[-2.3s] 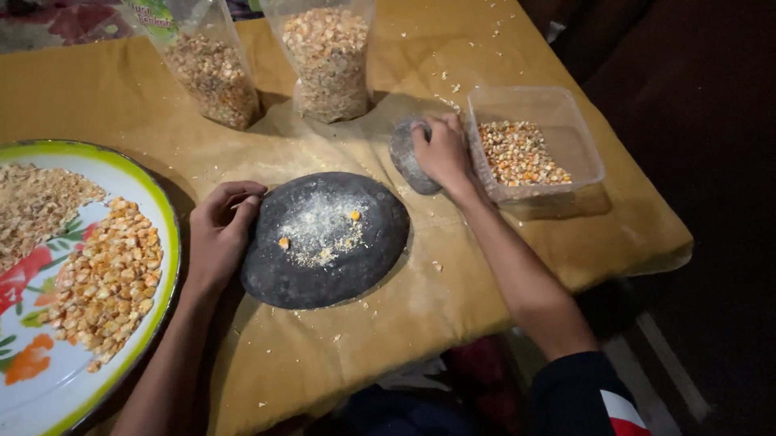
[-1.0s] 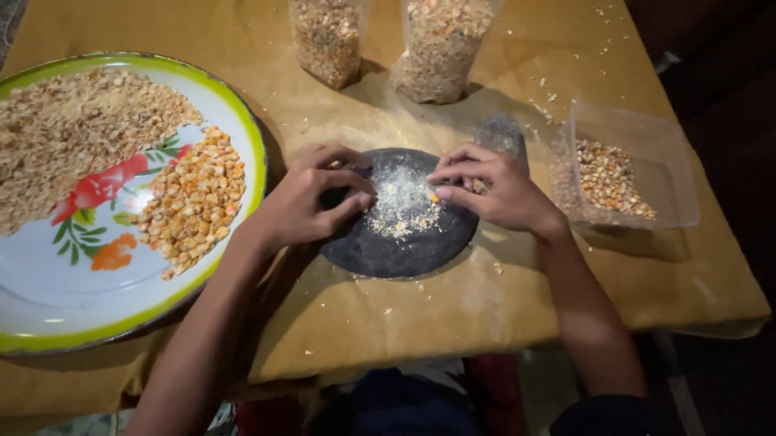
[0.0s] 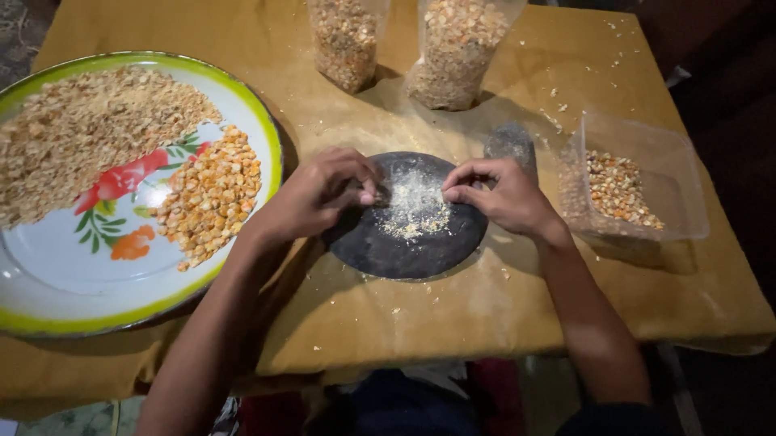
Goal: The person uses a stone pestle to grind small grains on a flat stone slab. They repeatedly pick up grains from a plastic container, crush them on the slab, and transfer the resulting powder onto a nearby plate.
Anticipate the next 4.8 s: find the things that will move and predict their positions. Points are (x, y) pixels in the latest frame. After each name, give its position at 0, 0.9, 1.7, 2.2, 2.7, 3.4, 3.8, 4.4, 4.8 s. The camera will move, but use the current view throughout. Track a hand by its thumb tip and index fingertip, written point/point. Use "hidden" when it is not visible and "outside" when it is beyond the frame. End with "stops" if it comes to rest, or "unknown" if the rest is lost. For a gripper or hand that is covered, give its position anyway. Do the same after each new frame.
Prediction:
left hand: (380, 201)/(376, 196) (190, 195)/(195, 185) (501, 196)/(488, 188) (599, 169)/(591, 164) (571, 141)/(576, 159) (570, 156)/(567, 155) (580, 156)/(571, 156) (582, 167)/(583, 160) (587, 177)/(585, 164)
right hand: (444, 196)/(443, 188) (224, 199)/(219, 193) (525, 189)/(517, 173) (624, 192)/(610, 179) (614, 189)/(602, 183) (621, 183)/(613, 177) (627, 177)/(619, 172) stops

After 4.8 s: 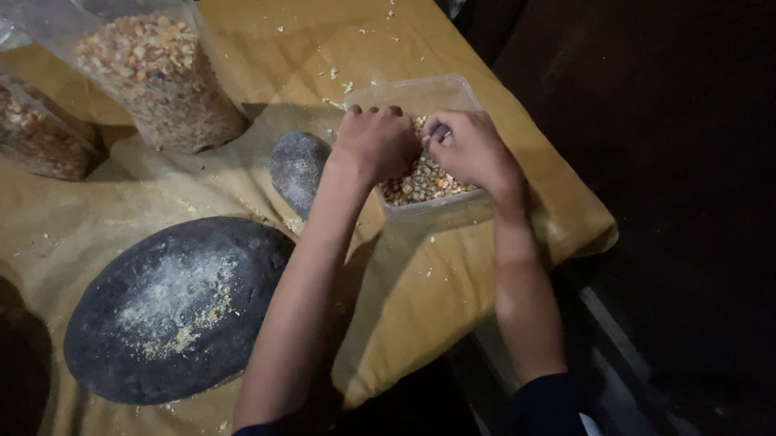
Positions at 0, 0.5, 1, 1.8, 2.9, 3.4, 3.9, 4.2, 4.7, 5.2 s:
grey stone pestle: (299, 172) (299, 172) (299, 172) (299, 172) (299, 172) (299, 172) (304, 181) (319, 169) (292, 186) (272, 201)
left hand: (406, 154)/(400, 140) (403, 139)/(400, 140) (369, 121)/(385, 130) (152, 312)/(146, 303) (139, 312)/(136, 297) (139, 310)/(136, 299) (114, 279)/(125, 263) (100, 266)/(118, 238) (116, 266)/(123, 235) (116, 267)/(124, 239)
right hand: (433, 146)/(425, 142) (432, 139)/(425, 133) (409, 120)/(411, 112) (217, 269)/(207, 263) (224, 264)/(219, 258) (219, 266)/(217, 259) (278, 151)/(280, 140) (279, 170)/(317, 158) (263, 192)/(272, 161) (231, 192)/(218, 168)

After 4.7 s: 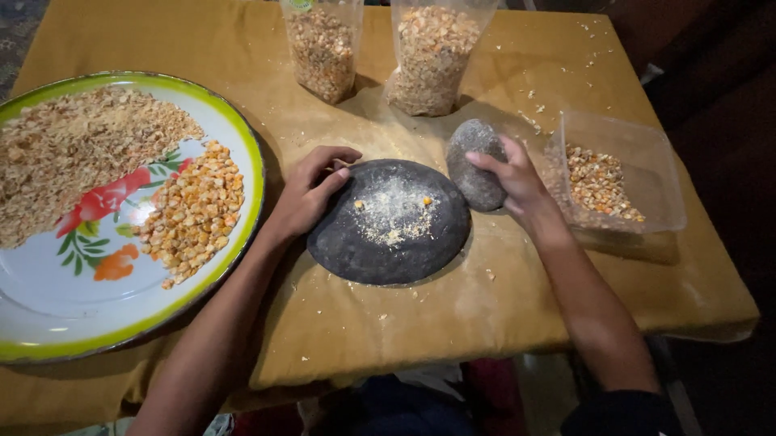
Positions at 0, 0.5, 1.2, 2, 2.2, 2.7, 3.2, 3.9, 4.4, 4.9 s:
grey stone pestle: (478, 165) (474, 167) (416, 186) (447, 163) (413, 191) (414, 191) (407, 191) (375, 175) (358, 167) (353, 172)
left hand: (349, 170)/(356, 152) (350, 171)/(359, 154) (349, 169)/(360, 152) (348, 168)/(360, 154) (346, 171)/(361, 155) (345, 173)/(363, 156) (346, 173)/(361, 154) (337, 166)/(349, 152) (336, 165)/(347, 148) (331, 170)/(344, 153)
right hand: (466, 159)/(475, 140) (466, 146)/(451, 128) (390, 212)/(383, 163) (427, 180)/(428, 130) (394, 221)/(393, 182) (390, 217)/(385, 177) (390, 222)/(381, 179) (356, 194)/(347, 142) (335, 195)/(331, 138) (337, 199)/(325, 145)

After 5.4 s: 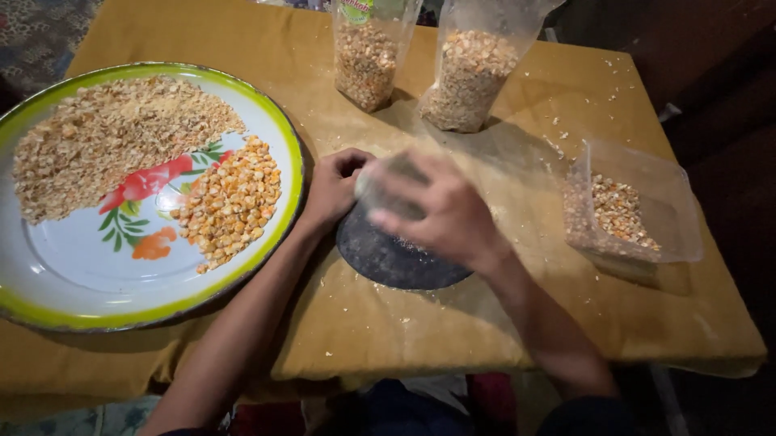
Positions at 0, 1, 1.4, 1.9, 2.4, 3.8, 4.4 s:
grey stone pestle: (393, 190) (384, 199) (395, 184) (396, 185) (398, 187) (517, 177) (517, 177)
left hand: (369, 171)/(379, 160) (375, 160)/(378, 160) (372, 168)/(379, 159) (362, 172)/(379, 159) (362, 170)/(378, 155) (407, 204)/(410, 197) (405, 212)/(401, 204)
right hand: (372, 221)/(368, 174) (361, 225)/(358, 182) (375, 204)/(372, 160) (380, 214)/(377, 171) (371, 222)/(376, 155) (459, 211)/(452, 196) (454, 221)/(450, 211)

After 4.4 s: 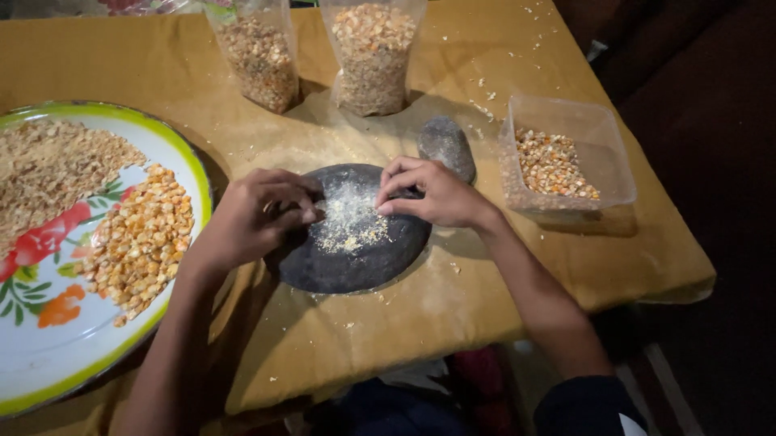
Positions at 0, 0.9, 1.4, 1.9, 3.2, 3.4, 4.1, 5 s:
left hand: (322, 216)/(317, 209) (145, 260)/(139, 249) (138, 233)/(139, 224) (380, 191)/(381, 185) (537, 149)/(535, 153) (540, 147)/(538, 147) (545, 161)/(545, 146) (387, 184)/(382, 188)
right hand: (380, 214)/(374, 204) (182, 248)/(173, 237) (170, 227)/(160, 212) (427, 184)/(419, 171) (562, 178)/(549, 167) (564, 172)/(549, 163) (571, 148)/(569, 139) (413, 187)/(412, 181)

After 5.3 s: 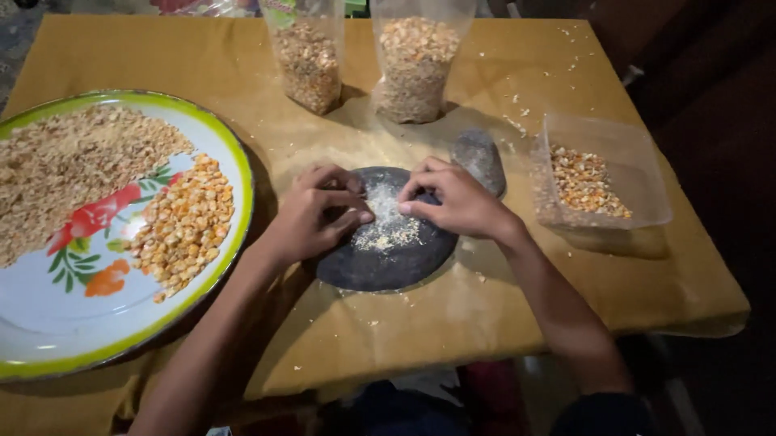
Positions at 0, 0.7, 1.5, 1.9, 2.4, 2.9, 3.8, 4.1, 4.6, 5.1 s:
grey stone pestle: (479, 163) (479, 163) (479, 163) (477, 164) (467, 158) (454, 170) (392, 191) (403, 175) (412, 165) (416, 160)
left hand: (371, 218)/(367, 213) (368, 213)/(365, 206) (364, 210)/(364, 196) (349, 194)/(356, 174) (348, 191)/(356, 172) (347, 192)/(357, 171) (340, 185)/(356, 170) (335, 182)/(357, 170) stops
right hand: (405, 212)/(404, 203) (402, 206)/(399, 200) (434, 162)/(428, 158) (453, 160)/(491, 149) (453, 159)/(469, 127) (463, 155)/(442, 135) (378, 213)/(369, 172) (386, 205)/(375, 158) (397, 185)/(392, 133) (399, 182)/(396, 133)

